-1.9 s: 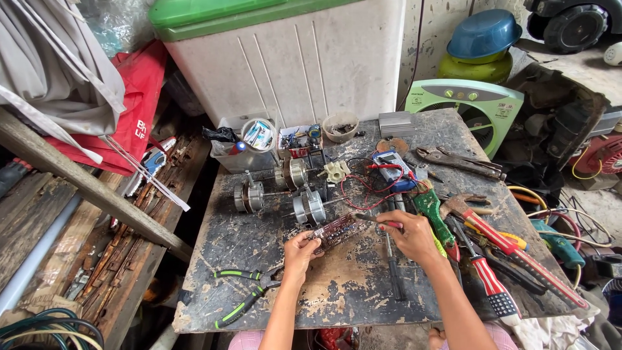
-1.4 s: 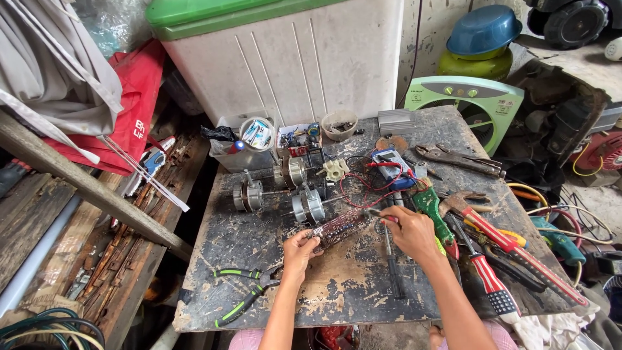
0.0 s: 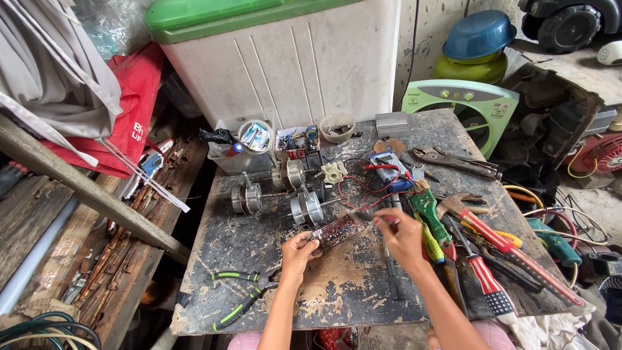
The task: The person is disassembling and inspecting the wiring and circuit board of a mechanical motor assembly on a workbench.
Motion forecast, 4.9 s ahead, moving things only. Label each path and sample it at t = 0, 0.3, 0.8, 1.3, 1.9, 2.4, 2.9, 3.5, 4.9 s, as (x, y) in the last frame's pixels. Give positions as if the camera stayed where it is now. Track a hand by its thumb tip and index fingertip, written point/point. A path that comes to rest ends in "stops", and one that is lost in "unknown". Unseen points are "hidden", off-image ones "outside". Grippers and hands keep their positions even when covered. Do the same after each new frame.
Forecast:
small red-handled brush: (379, 220) (358, 226) (353, 225) (352, 229) (351, 225) (352, 224) (360, 220) (344, 236) (360, 226)
right hand: (376, 218)/(374, 215) (363, 226)/(362, 221) (358, 228)/(355, 223) (354, 233)/(351, 227) (354, 229)/(353, 224) (358, 227)/(354, 223) (363, 221)/(362, 217) (348, 243)/(344, 231) (365, 225)/(363, 219)

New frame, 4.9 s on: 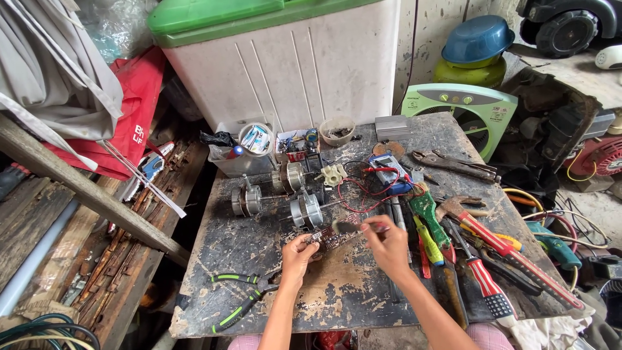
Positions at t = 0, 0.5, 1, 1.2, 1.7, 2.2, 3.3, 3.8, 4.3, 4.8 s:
small red-handled brush: (359, 227) (359, 225) (363, 227) (379, 221) (377, 223) (385, 221) (382, 213) (362, 230) (368, 234) (359, 233)
right hand: (364, 227)/(362, 221) (363, 228)/(362, 219) (366, 227)/(362, 222) (381, 219)/(379, 213) (377, 221)/(376, 217) (393, 216)/(390, 217) (386, 212)/(387, 208) (368, 225)/(368, 222) (372, 231)/(371, 229) (364, 228)/(364, 225)

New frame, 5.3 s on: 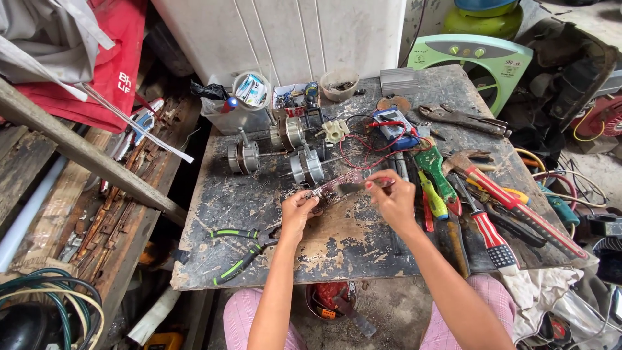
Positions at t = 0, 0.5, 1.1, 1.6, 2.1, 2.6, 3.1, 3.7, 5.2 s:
small red-handled brush: (363, 186) (368, 181) (355, 190) (369, 180) (387, 171) (378, 176) (382, 172) (369, 178) (375, 178)
right hand: (367, 182)/(367, 179) (375, 178)/(375, 176) (362, 186)/(361, 182) (377, 177)/(377, 173) (394, 168)/(395, 167) (383, 175)/(383, 172) (391, 168)/(392, 167) (373, 174)/(374, 171) (378, 175)/(378, 174)

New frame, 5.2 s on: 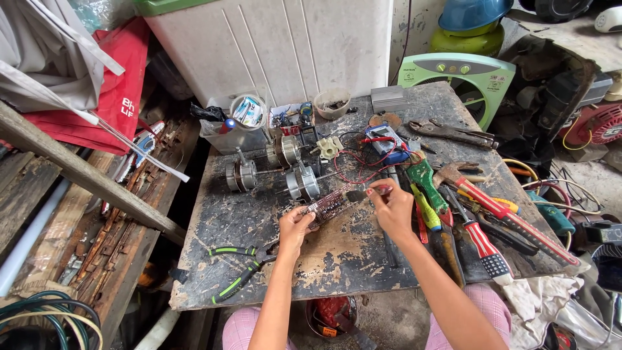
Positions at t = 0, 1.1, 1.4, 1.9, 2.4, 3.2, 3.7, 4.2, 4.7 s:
small red-handled brush: (367, 192) (373, 188) (377, 187) (356, 203) (349, 206) (362, 195) (358, 201) (365, 199) (372, 195)
right hand: (371, 190)/(371, 188) (377, 186)/(378, 185) (382, 185)/(381, 183) (359, 197)/(359, 195) (356, 200)/(354, 198) (364, 191)/(365, 188) (362, 196)/(362, 193) (368, 193)/(367, 191) (374, 189)/(374, 187)

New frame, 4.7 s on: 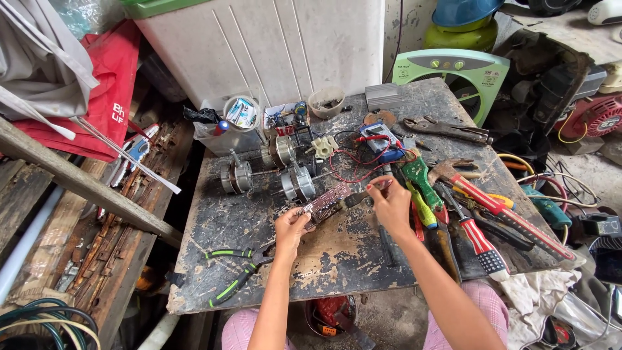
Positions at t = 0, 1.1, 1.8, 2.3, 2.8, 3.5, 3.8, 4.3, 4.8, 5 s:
small red-handled brush: (367, 193) (368, 191) (378, 183) (368, 185) (375, 182) (372, 188) (365, 187) (352, 190) (358, 187) (362, 186)
right hand: (370, 187)/(369, 186) (372, 187)/(371, 186) (382, 179)/(381, 178) (373, 184)/(373, 181) (379, 181)/(380, 178) (374, 183)/(375, 180) (367, 185)/(368, 182) (354, 191)/(355, 188) (362, 187)/(362, 183) (366, 186)/(366, 182)

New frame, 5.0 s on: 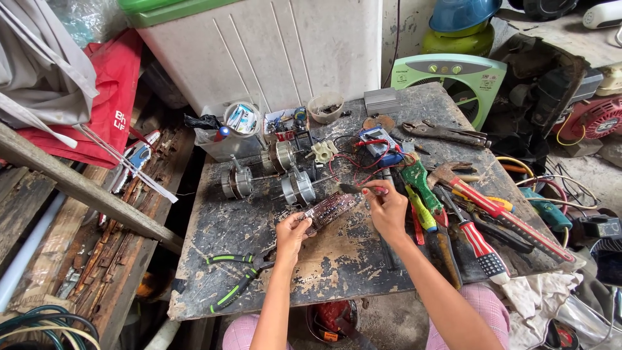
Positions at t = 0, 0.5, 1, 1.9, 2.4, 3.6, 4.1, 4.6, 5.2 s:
small red-handled brush: (363, 190) (359, 192) (370, 187) (367, 191) (363, 191) (342, 202) (335, 206) stops
right hand: (366, 189)/(367, 186) (362, 192)/(362, 189) (375, 186)/(376, 184) (374, 186)/(376, 185) (369, 186)/(371, 184) (346, 203)/(348, 198) (342, 206)/(343, 201) stops

